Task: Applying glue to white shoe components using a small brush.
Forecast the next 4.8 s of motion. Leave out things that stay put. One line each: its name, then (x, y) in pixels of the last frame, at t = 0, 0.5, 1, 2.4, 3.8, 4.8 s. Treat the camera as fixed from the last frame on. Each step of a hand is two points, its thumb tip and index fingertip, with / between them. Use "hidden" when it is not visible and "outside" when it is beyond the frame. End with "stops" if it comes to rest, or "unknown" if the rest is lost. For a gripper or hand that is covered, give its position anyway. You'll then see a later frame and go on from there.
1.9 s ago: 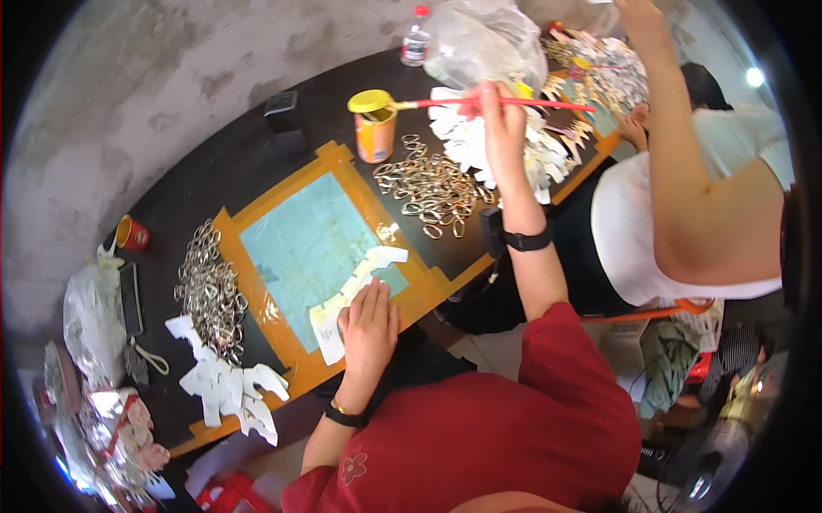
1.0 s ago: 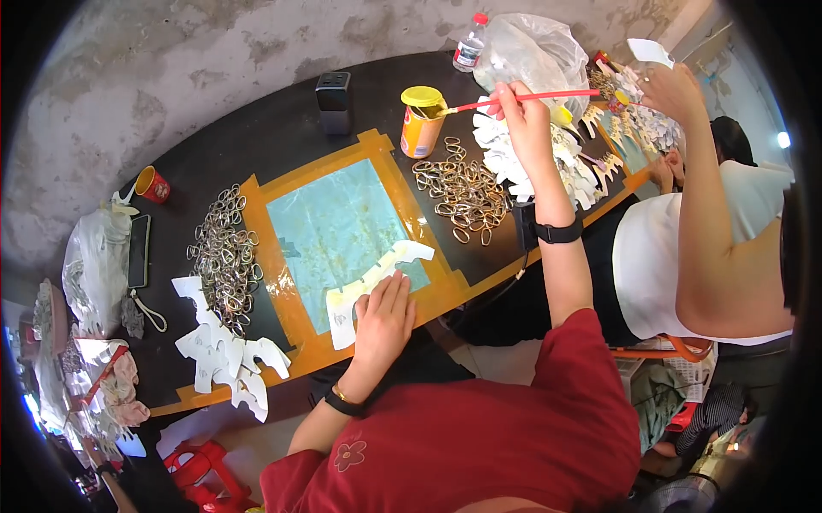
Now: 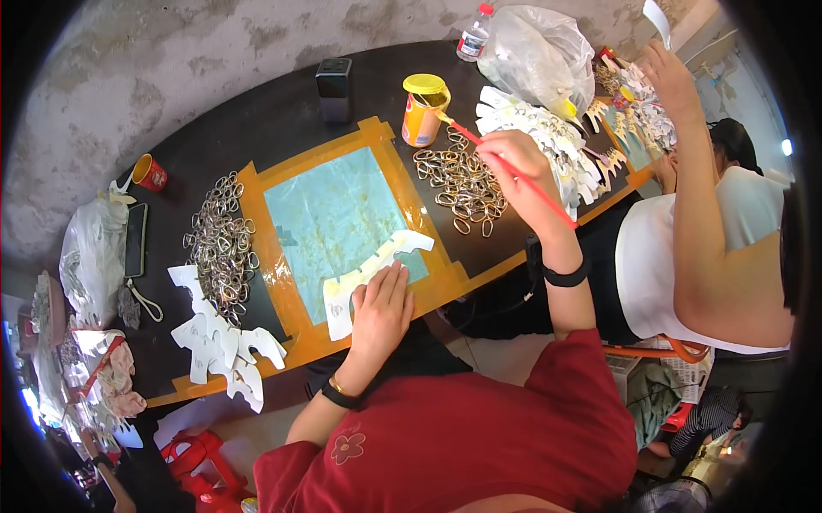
small red-handled brush: (506, 167) (528, 139) (539, 107) (471, 274) stops
right hand: (487, 155)/(488, 147) (529, 129)/(514, 125) (562, 110)/(542, 98) (462, 267)/(456, 264) (472, 271)/(466, 268) (464, 267)/(459, 264)

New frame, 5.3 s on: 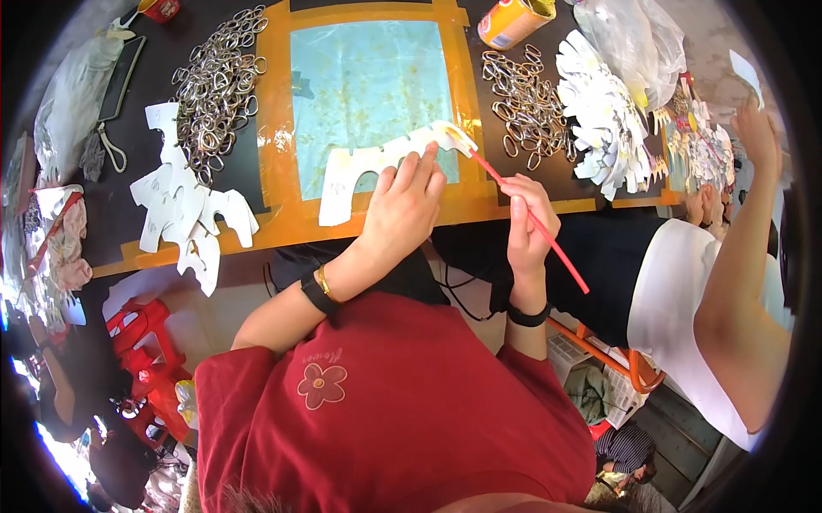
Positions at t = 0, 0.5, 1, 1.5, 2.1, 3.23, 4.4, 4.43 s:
small red-handled brush: (519, 201) (516, 199) (514, 198) (511, 193) (506, 195) (491, 210) (552, 165) (562, 157)
right hand: (509, 195)/(503, 189) (511, 194)/(502, 188) (506, 195)/(497, 190) (505, 187)/(493, 183) (499, 182)/(487, 181) (481, 201)/(473, 197) (564, 161)/(535, 161) (580, 152)/(547, 151)

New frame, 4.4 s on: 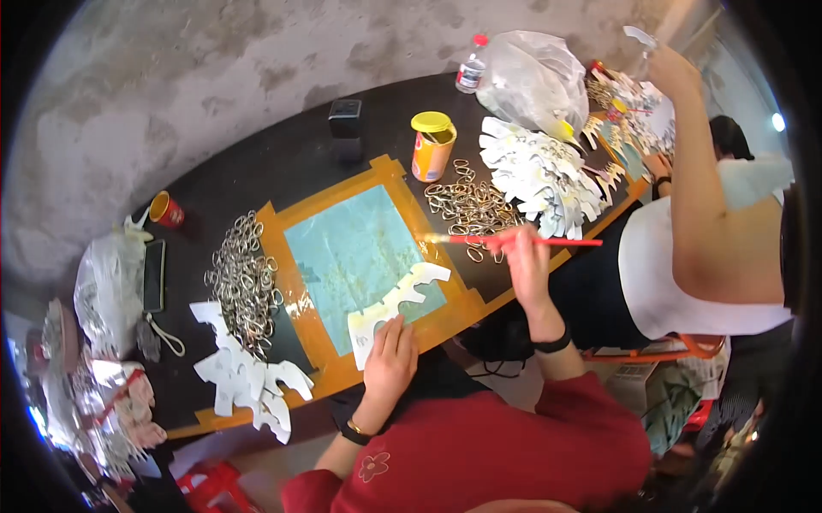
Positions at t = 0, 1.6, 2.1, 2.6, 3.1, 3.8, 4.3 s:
small red-handled brush: (512, 240) (530, 151) (528, 143) (531, 147) (539, 145) (522, 193) (478, 303)
right hand: (523, 228)/(500, 242) (497, 146)/(499, 145) (533, 134)/(516, 136) (536, 139)/(517, 139) (544, 138)/(524, 135) (528, 188)/(511, 183) (479, 301)/(468, 296)

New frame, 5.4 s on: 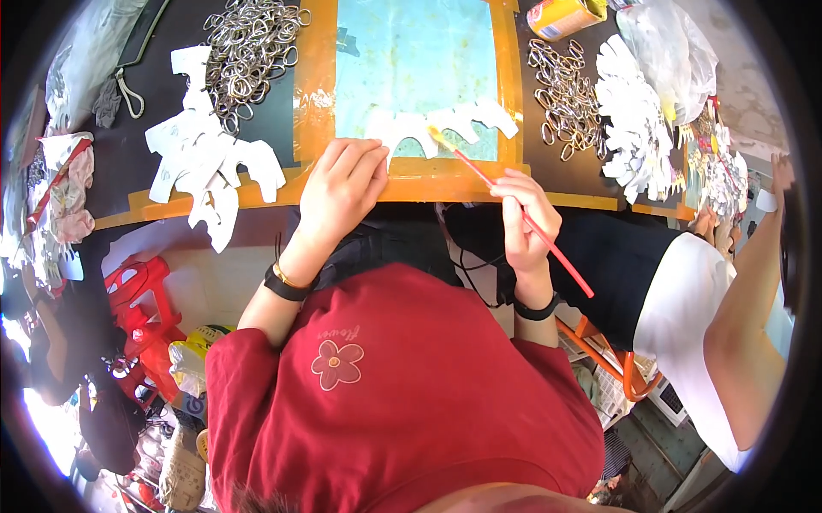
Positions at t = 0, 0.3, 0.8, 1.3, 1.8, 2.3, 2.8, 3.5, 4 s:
small red-handled brush: (512, 204) (517, 199) (499, 197) (492, 191) (475, 181) (477, 186) (479, 188) (482, 188) (526, 195)
right hand: (504, 193)/(500, 188) (509, 187)/(502, 184) (489, 186)/(484, 181) (482, 180)/(475, 175) (467, 176)/(461, 170) (468, 176)/(461, 171) (466, 176)/(458, 172) (473, 182)/(466, 177) (519, 190)/(510, 184)

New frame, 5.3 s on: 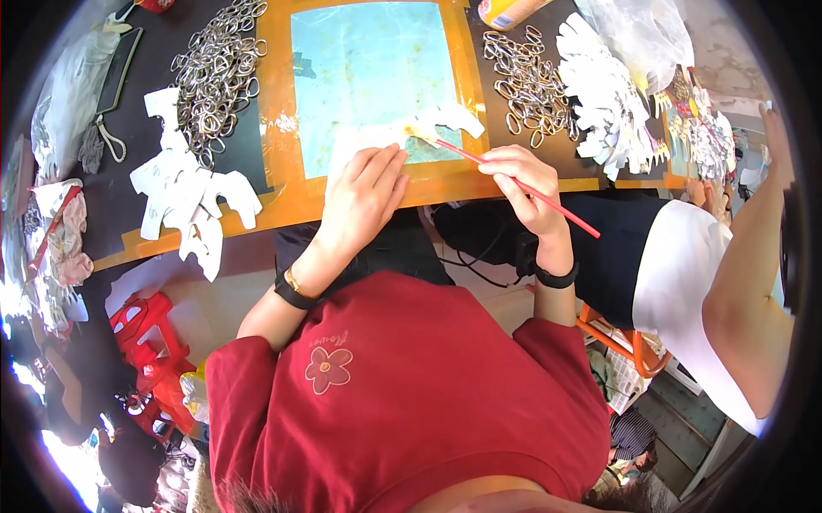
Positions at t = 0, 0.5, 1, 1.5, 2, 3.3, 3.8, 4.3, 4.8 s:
small red-handled brush: (505, 176) (537, 160) (555, 152) (538, 186) (564, 134) (528, 186) (517, 176) (522, 182) (527, 166)
right hand: (497, 174)/(490, 168) (531, 159)/(521, 154) (553, 153)/(542, 143) (539, 177)/(528, 167) (593, 146)/(580, 136) (516, 176)/(513, 171) (503, 173)/(504, 166) (514, 191)/(510, 180) (517, 171)/(513, 161)

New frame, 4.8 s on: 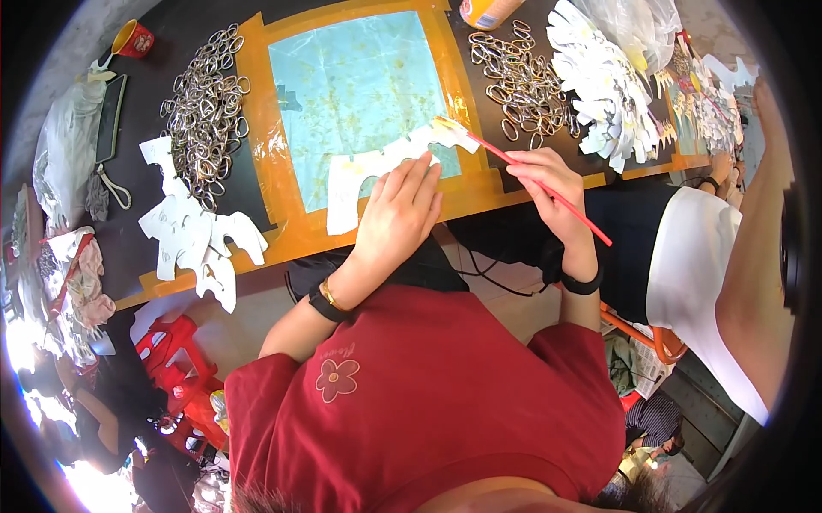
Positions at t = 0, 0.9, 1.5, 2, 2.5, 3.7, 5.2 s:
small red-handled brush: (527, 173) (555, 173) (561, 121) (619, 6) (616, 1) (632, 55) (515, 185)
right hand: (517, 179)/(511, 170) (564, 176)/(549, 160) (595, 134)/(574, 120) outside outside (627, 34)/(612, 42) (512, 182)/(511, 179)

